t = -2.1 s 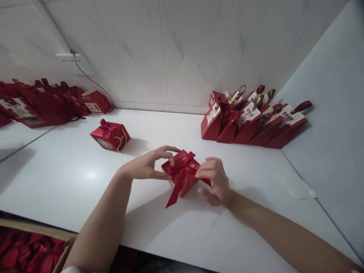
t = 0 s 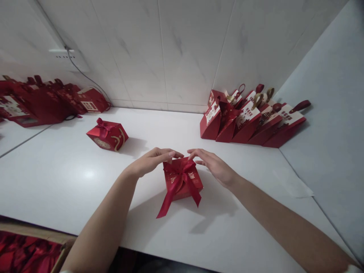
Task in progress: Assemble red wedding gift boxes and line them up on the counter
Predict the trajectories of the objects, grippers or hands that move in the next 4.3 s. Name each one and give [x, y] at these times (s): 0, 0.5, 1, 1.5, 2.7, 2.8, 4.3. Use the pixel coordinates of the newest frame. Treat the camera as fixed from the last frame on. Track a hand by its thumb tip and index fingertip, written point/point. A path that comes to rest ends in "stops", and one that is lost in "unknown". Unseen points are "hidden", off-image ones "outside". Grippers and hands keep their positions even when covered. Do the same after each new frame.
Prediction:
left hand: [177, 153]/[183, 162] [177, 165]/[168, 177] [177, 169]/[172, 178] [187, 168]/[173, 173] [176, 151]/[180, 168] [179, 157]/[184, 166] [181, 162]/[181, 157]
right hand: [197, 149]/[189, 159] [191, 165]/[197, 174] [192, 168]/[200, 175] [194, 161]/[193, 172] [198, 151]/[197, 167] [195, 158]/[191, 167] [195, 154]/[188, 163]

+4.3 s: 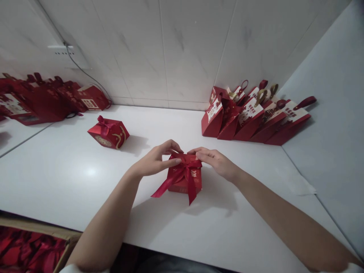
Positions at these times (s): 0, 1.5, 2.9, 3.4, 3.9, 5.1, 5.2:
red gift box with ribbon bow and double happiness panel: [185, 174] [186, 150] [187, 154] [190, 156] [193, 154] [192, 140] [192, 140]
right hand: [196, 152]/[188, 161] [200, 155]/[202, 136] [193, 171]/[199, 142] [194, 172]/[201, 139] [194, 170]/[197, 140] [199, 156]/[205, 134] [199, 156]/[205, 134]

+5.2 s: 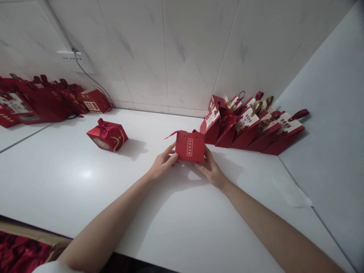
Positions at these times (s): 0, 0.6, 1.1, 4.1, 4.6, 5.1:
red gift box with ribbon bow and double happiness panel: [190, 146] [188, 146] [186, 148] [182, 143] [182, 144] [187, 143]
left hand: [177, 154]/[179, 143] [176, 154]/[175, 139] [178, 154]/[180, 143] [172, 148]/[178, 147] [171, 149]/[174, 142] [172, 153]/[175, 141]

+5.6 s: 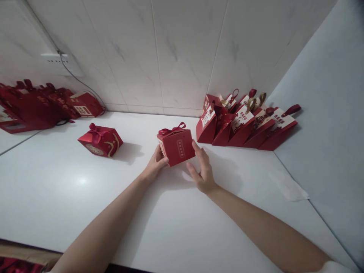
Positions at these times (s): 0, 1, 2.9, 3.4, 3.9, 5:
red gift box with ribbon bow and double happiness panel: [177, 146] [173, 149] hidden hidden [181, 157] [173, 159]
left hand: [169, 157]/[171, 140] [154, 147]/[176, 157] unknown
right hand: [189, 162]/[195, 142] [182, 174]/[189, 142] unknown

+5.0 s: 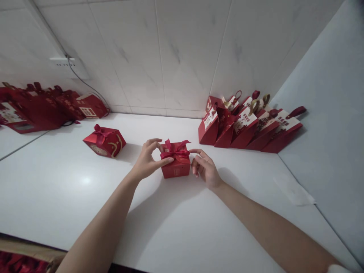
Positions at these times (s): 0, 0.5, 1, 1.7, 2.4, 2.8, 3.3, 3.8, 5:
red gift box with ribbon bow and double happiness panel: [175, 160] [175, 162] [177, 168] [177, 169] [177, 170] [176, 171] [176, 160] [176, 147] [177, 147]
left hand: [172, 160]/[164, 155] [167, 156]/[165, 160] [172, 156]/[169, 165] [169, 158]/[166, 166] [168, 162]/[165, 168] [169, 162]/[164, 169] [167, 181]/[170, 147] unknown
right hand: [195, 156]/[190, 154] [190, 161]/[187, 164] [191, 159]/[193, 168] [179, 161]/[178, 162] [180, 165]/[178, 165] [179, 165]/[178, 165] [180, 171]/[195, 141] [187, 159]/[191, 143] [187, 159]/[188, 145]

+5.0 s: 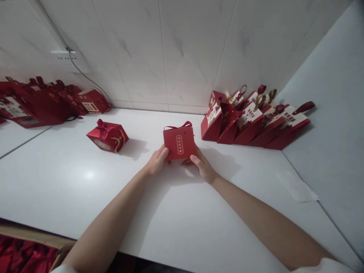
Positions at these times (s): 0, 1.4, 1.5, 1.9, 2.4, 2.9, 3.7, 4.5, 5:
red gift box with ribbon bow and double happiness panel: [180, 143] [180, 142] [181, 142] [175, 144] [181, 148] [181, 148] [183, 146] [181, 151] [183, 154]
left hand: [166, 147]/[175, 148] [167, 146]/[175, 153] [167, 144]/[175, 152] [163, 140]/[175, 141] [164, 142]/[190, 155] [161, 141]/[189, 152] [164, 141]/[189, 150] [162, 143]/[180, 141] [179, 165]/[181, 144]
right hand: [190, 154]/[190, 140] [189, 155]/[188, 142] [188, 157]/[192, 139] [185, 163]/[191, 142] [189, 160]/[199, 139] [187, 165]/[200, 139] [186, 163]/[201, 138] [194, 158]/[195, 138] [193, 158]/[193, 139]

